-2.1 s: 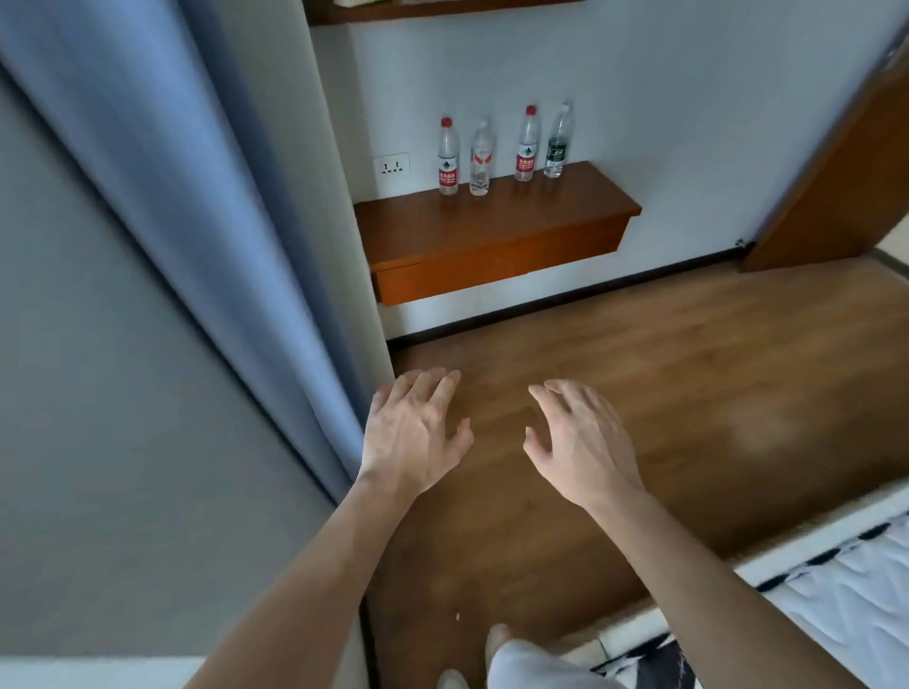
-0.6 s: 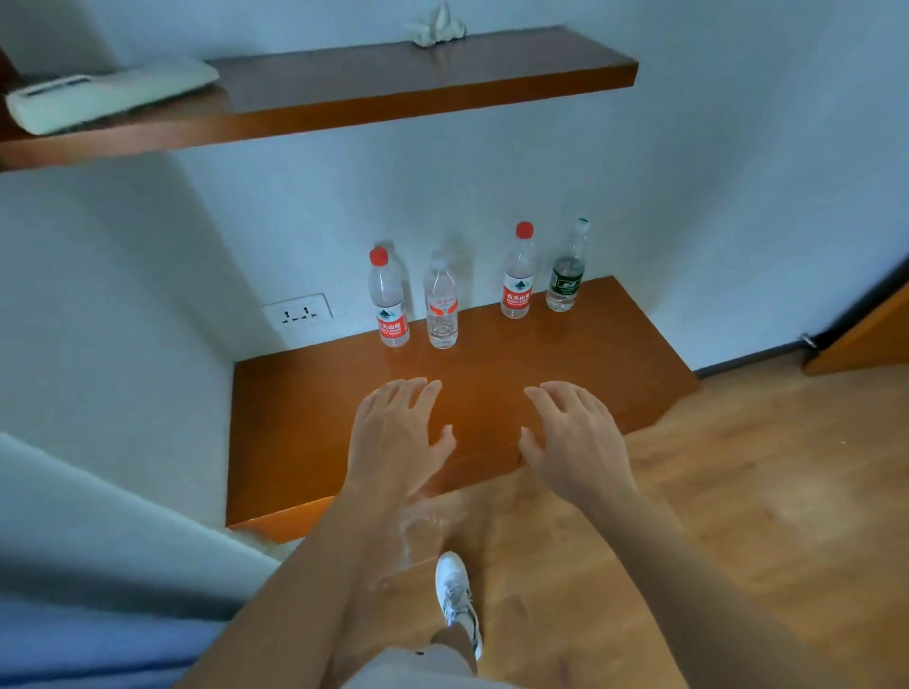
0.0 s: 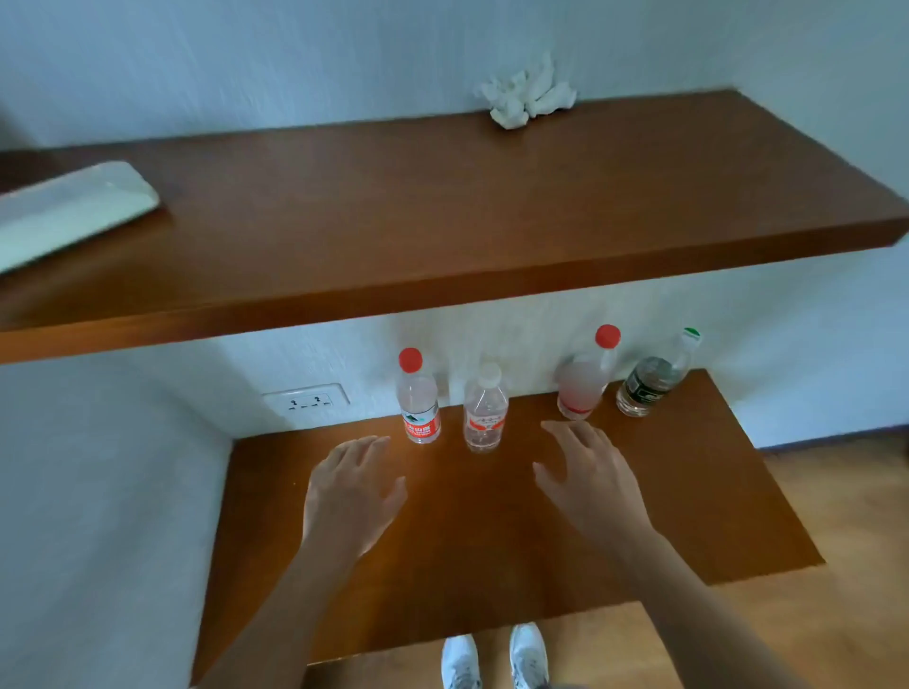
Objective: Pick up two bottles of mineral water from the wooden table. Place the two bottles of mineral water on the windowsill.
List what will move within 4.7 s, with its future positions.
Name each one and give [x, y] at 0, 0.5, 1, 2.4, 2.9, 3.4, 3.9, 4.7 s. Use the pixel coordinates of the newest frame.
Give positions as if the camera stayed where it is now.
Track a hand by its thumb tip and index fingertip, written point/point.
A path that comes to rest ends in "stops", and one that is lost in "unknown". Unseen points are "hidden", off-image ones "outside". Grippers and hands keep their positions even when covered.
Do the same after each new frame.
red-capped water bottle: [418, 399] [420, 410] [415, 403] outside hidden hidden hidden hidden
white-capped water bottle with red label: [486, 409] [484, 406] [490, 403] [282, 596] outside hidden hidden hidden
left hand: [406, 476]/[388, 442] [437, 405]/[405, 407] [442, 397]/[399, 383] outside unknown
right hand: [532, 468]/[543, 424] [467, 441]/[492, 389] [464, 429]/[491, 390] [247, 674]/[235, 566] outside unknown

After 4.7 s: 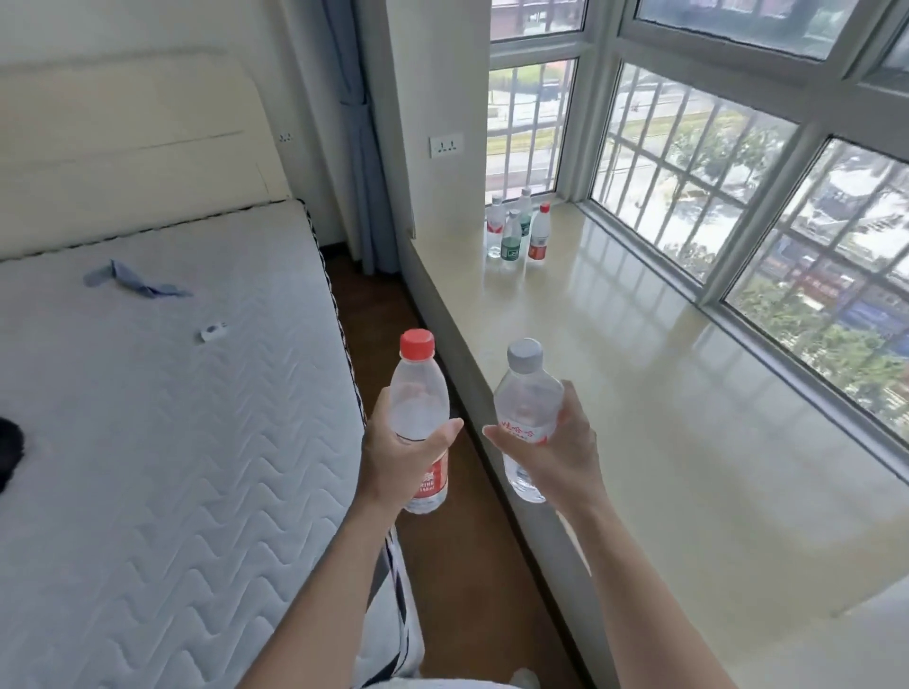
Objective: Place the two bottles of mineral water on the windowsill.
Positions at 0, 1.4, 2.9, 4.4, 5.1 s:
red-capped water bottle: [419, 422] [320, 128] [509, 65] [553, 215] [554, 217]
white-capped water bottle with red label: [527, 419] [385, 170] [537, 158] [576, 272] [574, 272]
left hand: [459, 424]/[420, 385] [358, 196]/[338, 186] [528, 163]/[538, 161] [554, 279]/[557, 269] [528, 289]/[536, 274]
right hand: [488, 434]/[531, 404] [376, 197]/[397, 189] [530, 186]/[548, 187] [559, 291]/[578, 293] [554, 306]/[576, 305]

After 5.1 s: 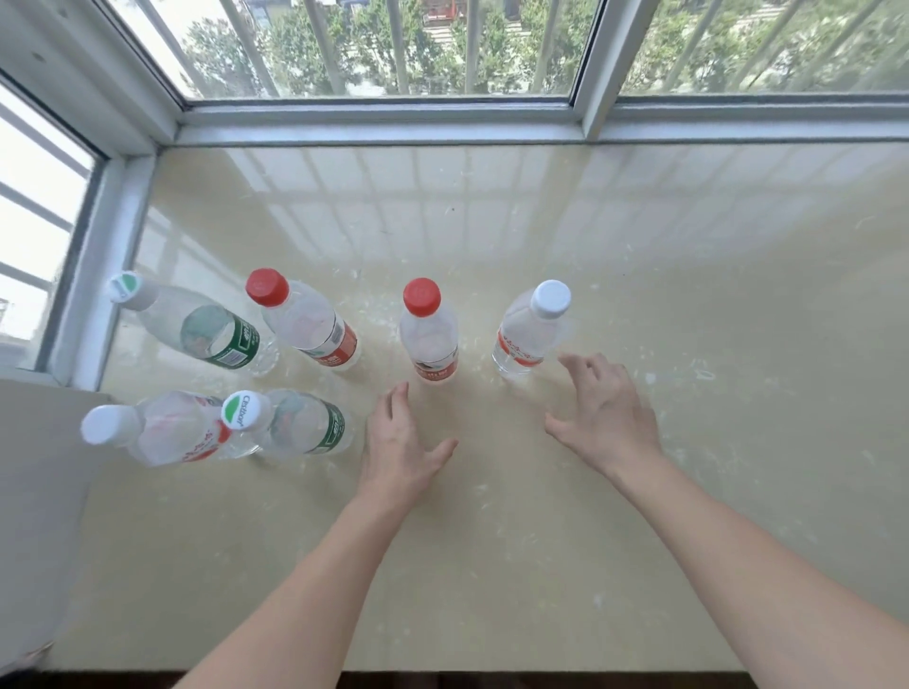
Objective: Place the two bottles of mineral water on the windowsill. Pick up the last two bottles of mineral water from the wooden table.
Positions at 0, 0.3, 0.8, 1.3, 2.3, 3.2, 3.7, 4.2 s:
left hand: [454, 438]/[401, 386] [495, 502]/[454, 417] [527, 510]/[386, 144] unknown
right hand: [550, 416]/[564, 365] [600, 479]/[606, 421] [809, 461]/[906, 258] unknown

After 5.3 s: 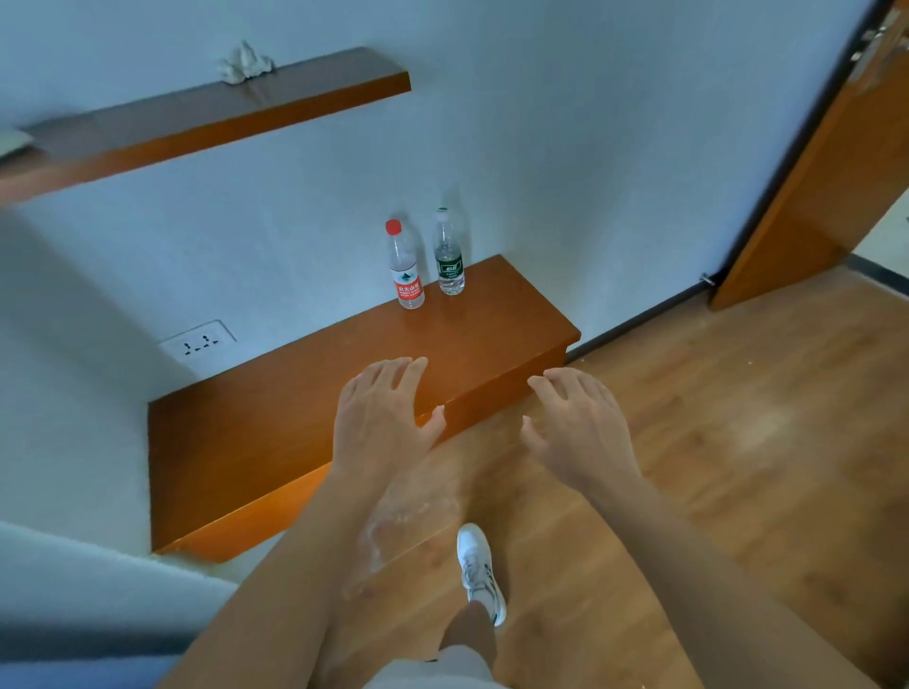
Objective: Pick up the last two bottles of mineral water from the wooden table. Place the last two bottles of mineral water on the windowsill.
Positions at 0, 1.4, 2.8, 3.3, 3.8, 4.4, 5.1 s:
red-capped water bottle: [405, 266] [405, 266] [402, 234] [344, 289] [415, 480] outside hidden
green-label water bottle: [447, 253] [447, 253] [462, 214] [390, 245] [375, 384] outside hidden
left hand: [442, 402]/[419, 360] [415, 267]/[374, 267] [427, 232]/[398, 219] [368, 271]/[322, 276] [419, 435]/[389, 481] outside unknown
right hand: [521, 422]/[534, 388] [456, 260]/[460, 242] [440, 214]/[448, 207] [380, 259]/[369, 235] [397, 412]/[346, 394] outside unknown

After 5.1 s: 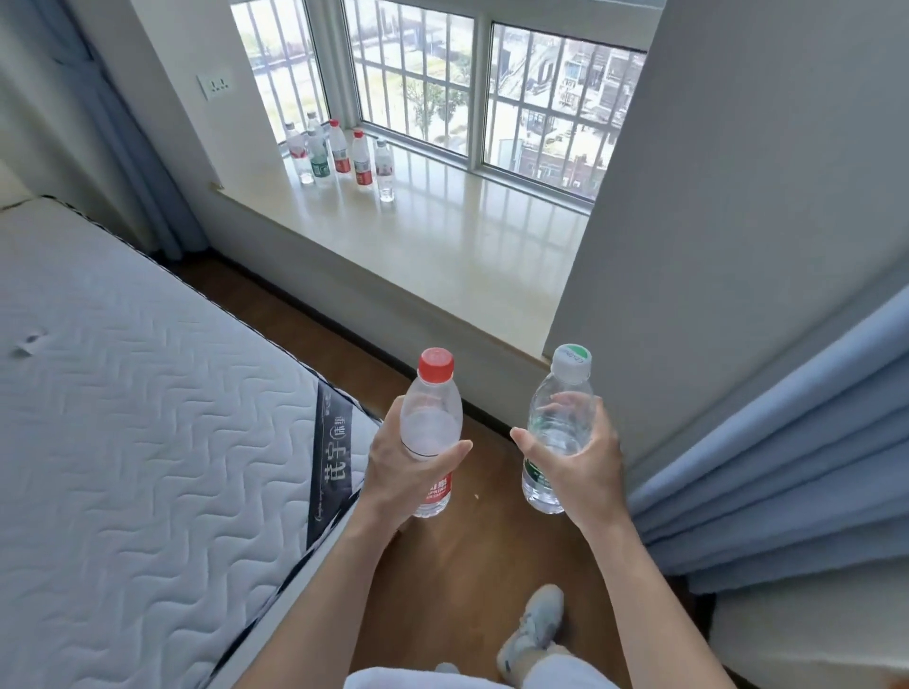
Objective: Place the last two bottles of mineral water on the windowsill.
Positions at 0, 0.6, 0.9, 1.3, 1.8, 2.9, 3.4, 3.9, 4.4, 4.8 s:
red-capped water bottle: [432, 430] [435, 259] [425, 222] [364, 209] [250, 146] [208, 68] [252, 63] [302, 91] [337, 157] [343, 168]
green-label water bottle: [558, 428] [509, 239] [485, 212] [428, 196] [315, 138] [253, 76] [290, 81] [334, 122] [360, 172] [364, 176]
left hand: [473, 448]/[441, 402] [464, 262]/[426, 242] [453, 219]/[413, 213] [390, 209]/[353, 197] [275, 147]/[246, 139] [226, 72]/[207, 64] [268, 74]/[256, 60] [306, 92]/[314, 99] [341, 163]/[344, 163] [347, 179]/[348, 169]
right hand: [514, 435]/[554, 408] [482, 253]/[503, 227] [463, 225]/[478, 206] [409, 209]/[421, 194] [296, 148]/[309, 137] [240, 84]/[249, 74] [276, 88]/[290, 82] [320, 124]/[336, 123] [346, 174]/[362, 171] [350, 174]/[370, 178]

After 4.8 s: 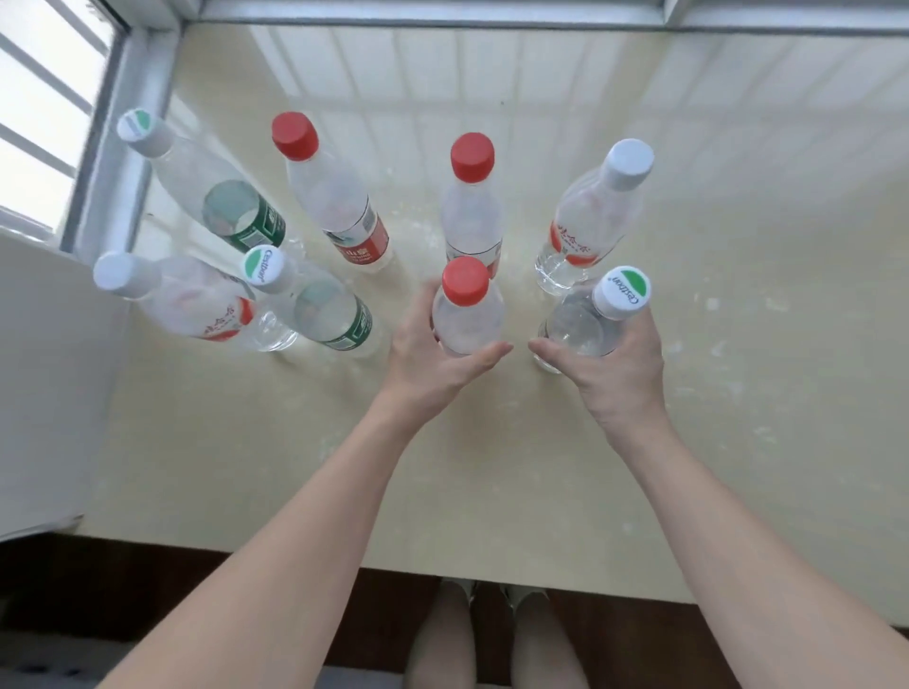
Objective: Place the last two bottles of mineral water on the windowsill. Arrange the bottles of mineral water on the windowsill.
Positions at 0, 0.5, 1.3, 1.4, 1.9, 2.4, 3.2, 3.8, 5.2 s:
green-label water bottle: [585, 321] [582, 333] [583, 335] [583, 339] [581, 337] [579, 337] stops
white-capped water bottle with red label: [196, 301] [196, 301] [196, 301] [196, 301] [196, 301] [196, 301] [196, 301] [201, 299] [177, 307]
green-label water bottle: [313, 300] [313, 300] [313, 300] [313, 300] [313, 300] [313, 300] [313, 300] [305, 301] [291, 309]
left hand: [505, 348]/[469, 295] [503, 355]/[453, 269] [491, 338]/[469, 282] [491, 345]/[473, 283] [492, 362]/[475, 286] [486, 361]/[467, 284] [232, 483]/[186, 410] [198, 321]/[178, 255] [162, 359]/[162, 248]
right hand: [530, 342]/[578, 292] [562, 366]/[602, 276] [552, 356]/[581, 296] [554, 361]/[579, 297] [558, 373]/[575, 296] [559, 371]/[572, 301] [458, 540]/[481, 458] [281, 347]/[287, 240] [329, 355]/[347, 239]

